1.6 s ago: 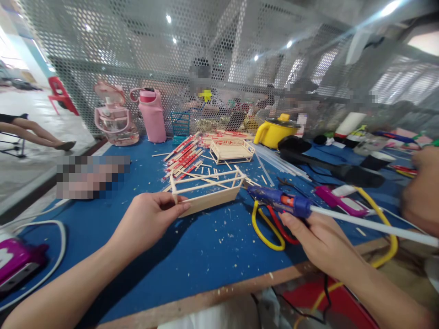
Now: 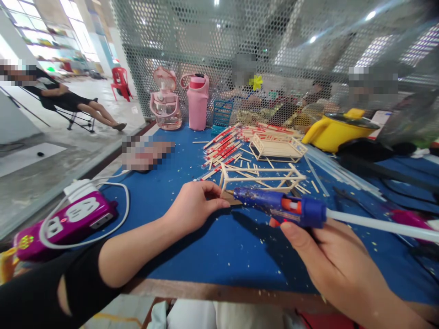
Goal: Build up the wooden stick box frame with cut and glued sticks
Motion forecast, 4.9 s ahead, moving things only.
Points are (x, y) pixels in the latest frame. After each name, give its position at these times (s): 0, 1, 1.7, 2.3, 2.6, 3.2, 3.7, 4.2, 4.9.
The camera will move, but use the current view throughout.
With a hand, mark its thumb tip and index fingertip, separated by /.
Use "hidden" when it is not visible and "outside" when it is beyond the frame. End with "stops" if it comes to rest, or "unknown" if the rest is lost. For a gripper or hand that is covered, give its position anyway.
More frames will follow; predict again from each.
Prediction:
wooden stick box frame: (261, 181) (254, 184) (245, 185) (253, 199) (258, 200) (277, 196) stops
blue hot glue gun: (283, 207) hidden hidden (293, 172) (292, 157) (295, 160) stops
left hand: (230, 203)/(224, 201) (226, 198)/(221, 200) (217, 187)/(214, 188) (224, 193)/(222, 195) (228, 196)/(225, 199) (234, 204)/(231, 205) (233, 205)/(228, 205) stops

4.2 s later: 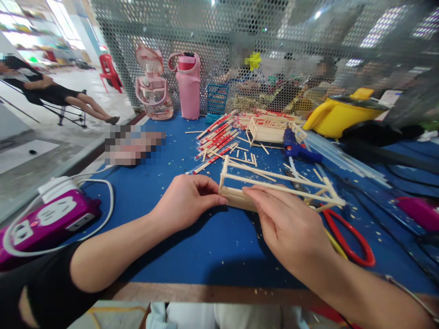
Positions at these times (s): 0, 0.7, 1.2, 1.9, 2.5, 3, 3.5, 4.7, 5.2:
wooden stick box frame: (276, 190) (275, 189) (272, 187) (239, 168) (252, 166) (246, 167) (247, 173) (242, 173) (243, 173)
blue hot glue gun: (296, 148) (296, 148) (296, 148) (296, 148) (296, 148) (296, 148) (296, 148) (309, 138) (400, 158)
left hand: (229, 199)/(221, 198) (228, 199)/(221, 198) (226, 195)/(219, 195) (211, 172)/(200, 174) (276, 175)/(276, 170) (274, 179)/(279, 175) (198, 154)/(201, 164) (219, 178)/(213, 186) (217, 186)/(216, 186)
right hand: (262, 201)/(243, 192) (265, 205)/(245, 202) (279, 219)/(266, 204) (272, 191)/(261, 178) (275, 194)/(265, 185) (275, 192)/(261, 182) (276, 182)/(264, 176) (309, 144)/(308, 139) (402, 165)/(366, 178)

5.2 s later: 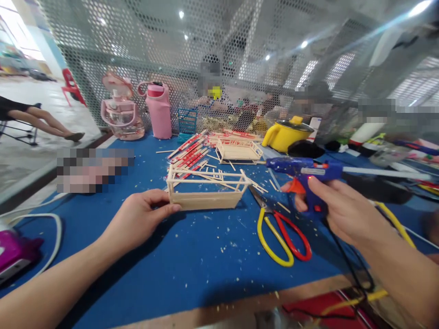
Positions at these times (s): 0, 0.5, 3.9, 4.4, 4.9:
blue hot glue gun: (306, 173) (325, 238) hidden hidden (354, 166)
right hand: (307, 178)/(292, 188) (317, 248)/(305, 215) unknown

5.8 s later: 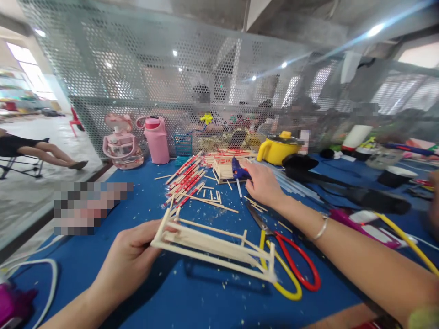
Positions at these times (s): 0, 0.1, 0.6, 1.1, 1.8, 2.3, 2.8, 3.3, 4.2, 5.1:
wooden stick box frame: (214, 245) (216, 232) (205, 225) (203, 214) (235, 193) (229, 210) (220, 223) (219, 223) (233, 218) (231, 222)
left hand: (174, 235)/(182, 230) (177, 236)/(182, 234) (182, 237)/(181, 243) (180, 232)/(176, 237) (202, 232)/(194, 228) (220, 212)/(218, 186) (207, 208)/(216, 208) (206, 209)/(215, 209) (217, 219)/(201, 200) (228, 246)/(214, 206)
right hand: (249, 181)/(241, 166) (246, 186)/(239, 178) (262, 202)/(259, 207) (261, 197)/(256, 196) (231, 208)/(225, 192) (229, 218)/(225, 197) (220, 224)/(218, 203) (219, 229)/(215, 206) (236, 200)/(227, 196) (233, 204)/(224, 196)

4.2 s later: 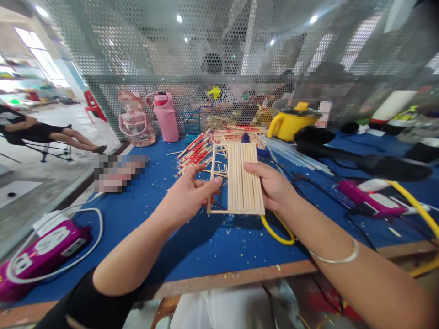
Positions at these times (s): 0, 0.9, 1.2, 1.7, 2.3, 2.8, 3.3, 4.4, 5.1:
wooden stick box frame: (237, 179) (237, 184) (238, 183) (236, 179) (222, 182) (220, 184) (221, 183) (232, 194) (232, 182)
left hand: (222, 177)/(209, 166) (232, 199)/(221, 171) (234, 199)/(220, 169) (214, 171)/(206, 162) (212, 172)/(206, 166) (211, 171)/(203, 171) (211, 174)/(206, 174) (193, 158)/(183, 156) (209, 174)/(202, 166)
right hand: (241, 164)/(233, 161) (238, 168)/(231, 163) (238, 168)/(230, 161) (233, 179)/(235, 163) (223, 190)/(228, 167) (221, 191)/(225, 169) (220, 192)/(224, 171) (230, 182)/(222, 171) (242, 165)/(233, 164)

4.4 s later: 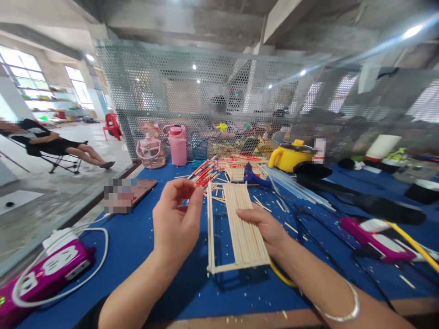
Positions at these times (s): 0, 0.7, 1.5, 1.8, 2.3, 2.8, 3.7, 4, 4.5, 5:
wooden stick box frame: (237, 227) (237, 214) (237, 242) (237, 242) (237, 242) (237, 242) (210, 204) (214, 208) (214, 201) (220, 205)
left hand: (205, 190)/(196, 187) (216, 204)/(209, 194) (198, 196)/(191, 200) (241, 252)/(237, 250) unknown
right hand: (234, 213)/(227, 201) (246, 197)/(237, 195) (262, 208)/(260, 198) (265, 281)/(247, 245) (316, 287)/(280, 256) (354, 227)/(330, 208) (255, 195)/(259, 189) (236, 184)/(234, 170) (235, 190)/(229, 186) (237, 189)/(232, 187)

